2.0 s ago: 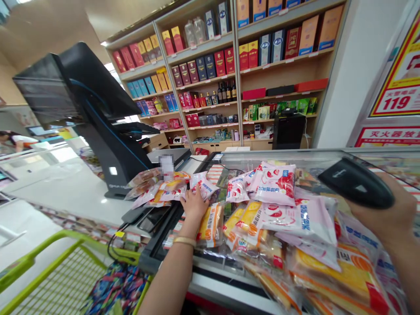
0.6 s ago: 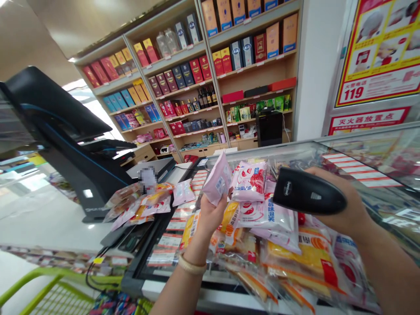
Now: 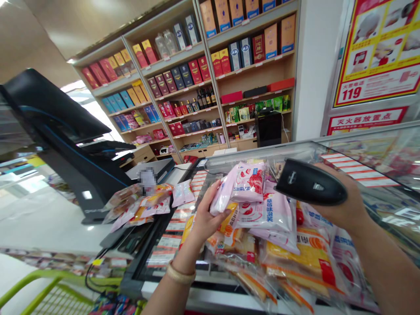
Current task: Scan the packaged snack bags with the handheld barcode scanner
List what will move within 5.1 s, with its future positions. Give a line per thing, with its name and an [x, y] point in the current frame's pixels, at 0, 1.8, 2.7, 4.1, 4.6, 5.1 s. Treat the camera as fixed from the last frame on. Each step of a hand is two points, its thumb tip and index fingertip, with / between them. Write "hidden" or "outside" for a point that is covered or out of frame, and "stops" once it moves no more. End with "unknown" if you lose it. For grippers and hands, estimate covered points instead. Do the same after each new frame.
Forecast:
black handheld barcode scanner: [310, 184] [304, 183] [290, 206] [306, 189] [307, 192] [300, 189]
pink strawberry snack bag: [224, 191] [210, 225] stops
pink strawberry snack bag: [182, 193] [189, 191] [212, 184] [212, 213] stops
clear and orange bread packet: [158, 193] [158, 193] [158, 193] [151, 201] [157, 199] [181, 171]
left hand: [231, 209]/[222, 184] [196, 187]/[191, 186] [217, 199]/[212, 196] [179, 190]/[178, 179] [184, 184]/[178, 186] [169, 174]/[176, 172]
right hand: [298, 190]/[299, 182] [298, 189]/[298, 180] [280, 215]/[278, 199] [297, 196]/[299, 179] [295, 197]/[297, 186] [292, 195]/[293, 187]

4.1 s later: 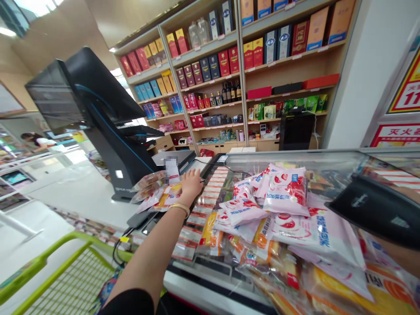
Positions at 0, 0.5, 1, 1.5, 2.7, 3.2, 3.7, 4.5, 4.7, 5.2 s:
black handheld barcode scanner: [377, 210] [382, 215] [372, 210] [367, 212] [366, 210] [364, 209] [364, 206] [357, 215] [348, 218] [363, 210]
clear and orange bread packet: [175, 188] [180, 187] [207, 163] [236, 173] [250, 201] stops
clear and orange bread packet: [165, 197] [165, 197] [165, 197] [165, 197] [165, 197] [180, 188] [198, 185] [265, 175] [268, 176] [271, 171]
left hand: [201, 182]/[200, 170] [205, 177]/[199, 177] [194, 164]/[201, 164] [217, 179]/[222, 176] [229, 190]/[238, 188] [189, 190]/[177, 179] unknown
right hand: [359, 217]/[366, 195] [359, 217]/[365, 204] [354, 215]/[359, 205] [353, 215]/[355, 204] [353, 215]/[358, 209] [352, 211]/[357, 206] [356, 209]/[357, 200] [351, 221]/[343, 207] [346, 226]/[335, 210] [355, 217]/[349, 205]

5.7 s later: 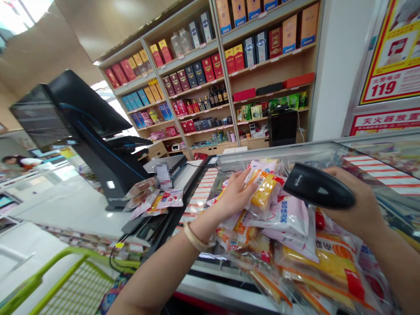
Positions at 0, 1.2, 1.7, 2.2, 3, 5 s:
black handheld barcode scanner: [318, 187] [319, 188] [321, 194] [314, 198] [330, 176] [359, 220]
pink strawberry snack bag: [169, 199] [176, 181] [216, 179] [230, 181] [266, 184] [260, 190]
clear and orange bread packet: [156, 207] [156, 207] [156, 207] [156, 207] [156, 207] [169, 178]
left hand: [255, 184]/[254, 172] [163, 183]/[168, 177] [201, 165]/[205, 169] [214, 163]/[221, 168] [262, 214]/[277, 191] [160, 190]/[157, 190]
right hand: [314, 193]/[314, 185] [313, 192]/[314, 185] [317, 199]/[314, 191] [312, 205]/[307, 196] [320, 184]/[330, 175] [330, 222]/[330, 207]

